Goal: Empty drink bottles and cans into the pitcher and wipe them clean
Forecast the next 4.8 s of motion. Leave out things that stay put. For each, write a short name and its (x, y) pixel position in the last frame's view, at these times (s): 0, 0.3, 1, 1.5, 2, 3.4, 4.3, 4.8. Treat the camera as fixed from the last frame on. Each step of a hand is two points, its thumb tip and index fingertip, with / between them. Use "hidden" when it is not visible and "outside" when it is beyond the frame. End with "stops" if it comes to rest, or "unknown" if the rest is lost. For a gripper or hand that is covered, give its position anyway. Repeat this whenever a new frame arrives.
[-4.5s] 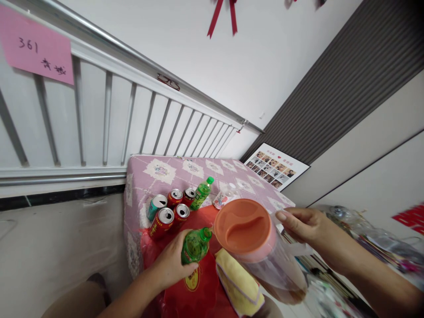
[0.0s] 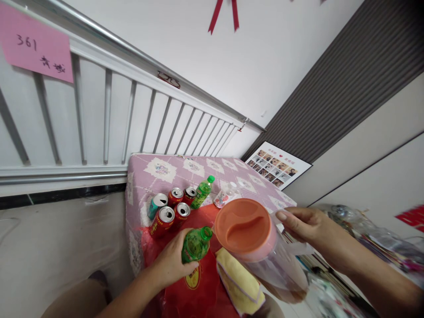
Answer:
clear pitcher with orange lid: (261, 251) (260, 251) (261, 250) (261, 249) (260, 249) (260, 248) (260, 248) (251, 250)

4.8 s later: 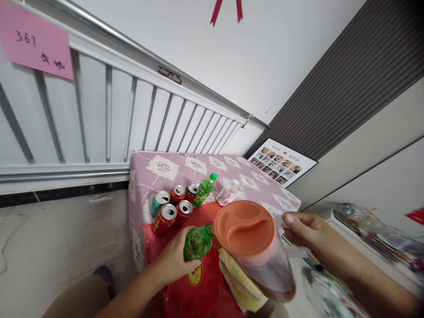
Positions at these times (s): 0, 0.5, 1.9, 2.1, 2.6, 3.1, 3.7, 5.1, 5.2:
clear pitcher with orange lid: (256, 249) (247, 219) hidden (239, 219) stops
green bottle cap: hidden (249, 259) (249, 259) (249, 259) (249, 259) (248, 259) (253, 244) (213, 231) (212, 230)
left hand: (195, 262)/(197, 229) (194, 261)/(195, 229) (198, 261)/(195, 231) (197, 260)/(193, 231) (200, 258)/(192, 229) stops
right hand: (278, 215)/(298, 236) (282, 205)/(285, 224) unknown

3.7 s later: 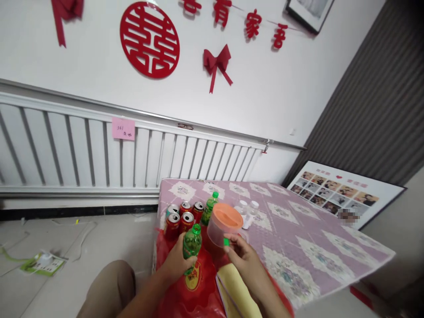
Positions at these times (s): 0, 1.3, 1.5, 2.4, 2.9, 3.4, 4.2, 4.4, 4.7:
green bottle cap: (227, 241) (196, 227) (196, 227) (196, 226) (196, 227) (197, 227) (195, 231) stops
right hand: (224, 245)/(223, 236) (201, 230)/(190, 229) (200, 230)/(192, 231) (194, 229)/(193, 212) (191, 230)/(194, 217) (191, 228)/(195, 217) (208, 243)/(205, 236) (225, 271)/(221, 259) (225, 308)/(229, 273)

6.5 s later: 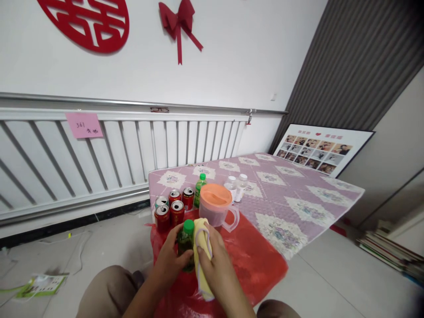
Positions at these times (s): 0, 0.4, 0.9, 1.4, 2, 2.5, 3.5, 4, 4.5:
yellow cloth: (203, 254) (202, 248) (200, 263) (193, 250) (193, 252) (205, 284) (206, 261) (208, 268) (203, 277)
right hand: (202, 246)/(202, 224) (201, 236)/(199, 218) (201, 262)/(202, 239) (201, 273)/(190, 245) (203, 270)/(190, 244) (206, 276)/(201, 254) (200, 250)/(201, 226) (201, 257)/(201, 234) (199, 262)/(195, 246)

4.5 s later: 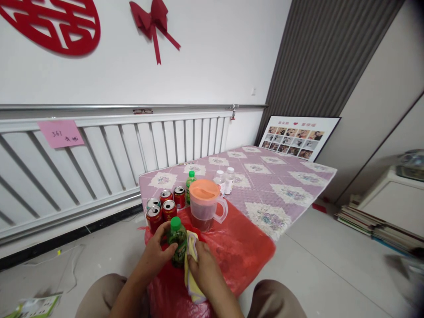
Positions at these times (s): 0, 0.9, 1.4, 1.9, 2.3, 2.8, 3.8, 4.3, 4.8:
yellow cloth: (193, 265) (194, 263) (194, 263) (192, 250) (194, 259) (194, 267) (193, 253) (193, 266) (191, 253)
right hand: (193, 254)/(189, 240) (194, 254)/(190, 235) (193, 252)/(191, 234) (192, 245)/(192, 224) (195, 252)/(194, 231) (193, 255)/(191, 237) (193, 248)/(191, 228) (193, 256)/(188, 240) (191, 246)/(188, 227)

